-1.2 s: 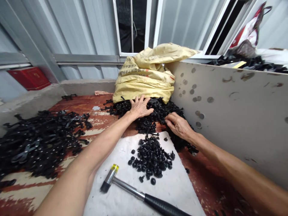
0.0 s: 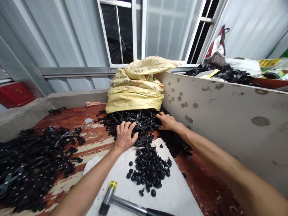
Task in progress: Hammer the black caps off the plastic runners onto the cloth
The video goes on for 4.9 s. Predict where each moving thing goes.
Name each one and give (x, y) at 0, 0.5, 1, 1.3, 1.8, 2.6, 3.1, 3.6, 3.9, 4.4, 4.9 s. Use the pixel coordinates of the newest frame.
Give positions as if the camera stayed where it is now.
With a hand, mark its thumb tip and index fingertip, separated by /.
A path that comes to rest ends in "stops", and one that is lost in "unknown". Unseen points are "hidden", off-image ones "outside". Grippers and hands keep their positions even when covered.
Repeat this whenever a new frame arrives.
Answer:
handful of black plastic runners: hidden hidden (164, 116) (172, 110) (138, 115) hidden hidden hidden hidden hidden hidden
small bunch of black plastic runners: hidden hidden hidden hidden hidden hidden (175, 142) (150, 103) hidden hidden hidden
left hand: (136, 132)/(135, 123) (136, 132)/(135, 123) (136, 132)/(135, 123) (136, 133)/(135, 123) (133, 132)/(126, 118) (134, 133)/(128, 119) (134, 133)/(128, 120) (133, 132)/(129, 121) (133, 134)/(128, 124) (133, 134)/(129, 124) (130, 133)/(125, 124)
right hand: (157, 123)/(156, 118) (160, 121)/(159, 116) (161, 118)/(161, 115) (165, 109)/(166, 107) (136, 113)/(138, 102) (172, 127)/(172, 123) (174, 145)/(173, 140) (150, 107)/(149, 107) (154, 117)/(154, 113) (153, 118)/(152, 116) (132, 115)/(133, 111)

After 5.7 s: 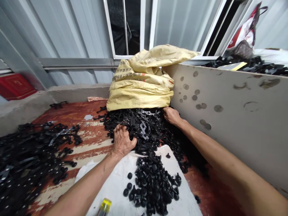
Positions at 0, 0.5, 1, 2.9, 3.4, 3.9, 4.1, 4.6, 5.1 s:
pile of small black caps: (153, 182) (153, 182) (153, 182) (153, 182) (153, 182) (153, 182) (153, 182) (159, 184) (152, 196)

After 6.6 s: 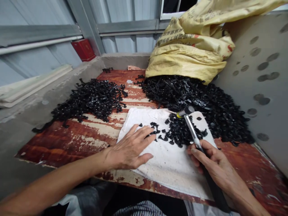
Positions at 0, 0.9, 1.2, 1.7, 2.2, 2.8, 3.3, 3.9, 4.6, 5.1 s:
yellow-tipped hammer with black handle: (199, 148) (202, 150) stops
pile of small black caps: (176, 130) (181, 131) (175, 133) (176, 131) (174, 131) (174, 133) (172, 132) (169, 132) stops
left hand: (149, 155)/(154, 139) (177, 154)/(182, 135) (161, 130)/(162, 119) (179, 159)/(181, 135) (170, 179)/(172, 145) (155, 134)/(154, 119) (147, 133)/(147, 116) (146, 126)/(145, 116) (136, 129)/(138, 120) (136, 136)/(141, 124)
right hand: (187, 146)/(190, 152) (192, 147)/(192, 151) (192, 147)/(192, 150) (193, 147)/(191, 149) (193, 148)/(192, 150) (193, 148)/(192, 149) (192, 148)/(192, 149) (193, 149)/(191, 151) (193, 151)/(191, 151) (195, 148)/(190, 151)

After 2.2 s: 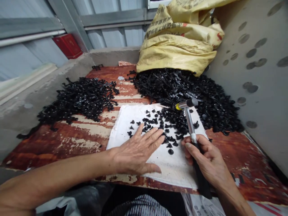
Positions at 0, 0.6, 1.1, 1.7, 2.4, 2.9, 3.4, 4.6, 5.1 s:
left hand: (162, 174)/(164, 140) (146, 131)/(146, 115) (138, 130)/(139, 112) (137, 122)/(137, 112) (127, 127)/(130, 117) (127, 134)/(133, 121) (130, 120)/(131, 123) (127, 132)/(127, 135) (123, 136)/(127, 139)

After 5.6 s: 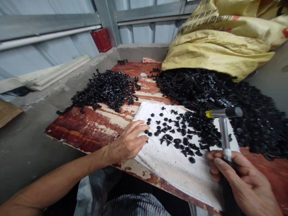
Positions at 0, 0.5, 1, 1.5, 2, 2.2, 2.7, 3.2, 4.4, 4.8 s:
yellow-tipped hammer with black handle: (227, 159) (228, 159) (228, 159) (228, 160) (228, 159) (228, 159) (229, 160) (229, 160) (240, 160) (284, 170)
black plastic runner: hidden hidden hidden hidden hidden hidden hidden hidden (192, 70) (216, 85)
left hand: (142, 140)/(147, 142) (142, 140)/(147, 145) (158, 132)/(158, 133) (157, 111)/(157, 114) (166, 105)/(166, 106) (162, 106)/(163, 108) (157, 108)/(156, 110) (157, 109)/(155, 114) (203, 64)/(198, 67) (232, 74)/(226, 72)
right hand: (211, 155)/(210, 155) (211, 155)/(211, 156) (213, 157)/(212, 157) (214, 157)/(209, 156) (218, 154)/(209, 155) (218, 155)/(210, 157) (217, 155)/(209, 156) (217, 156)/(210, 157) (234, 154)/(217, 157) (274, 165)/(256, 161)

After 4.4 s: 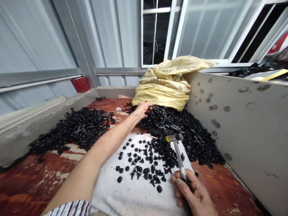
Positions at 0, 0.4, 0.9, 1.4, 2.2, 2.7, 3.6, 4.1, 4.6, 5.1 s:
yellow-tipped hammer with black handle: (184, 178) (201, 178) (208, 183) (208, 182) (205, 183) (196, 190) (176, 206) (178, 207) (178, 208) (176, 210)
black plastic runner: (149, 109) (158, 122) (179, 170) (179, 177) (180, 196) (119, 195) (102, 196) stops
left hand: (154, 105)/(152, 107) (163, 115)/(160, 114) (182, 168)/(174, 159) (180, 178)/(175, 179) (191, 189)/(190, 200) (133, 181)/(122, 190) (115, 184)/(106, 191) stops
right hand: (177, 173)/(174, 179) (192, 176)/(192, 175) (195, 179)/(197, 177) (192, 178)/(198, 178) (194, 178)/(194, 181) (188, 187)/(181, 179) (171, 209)/(176, 211) (172, 210)/(177, 212) (171, 211)/(178, 214) (169, 212)/outside

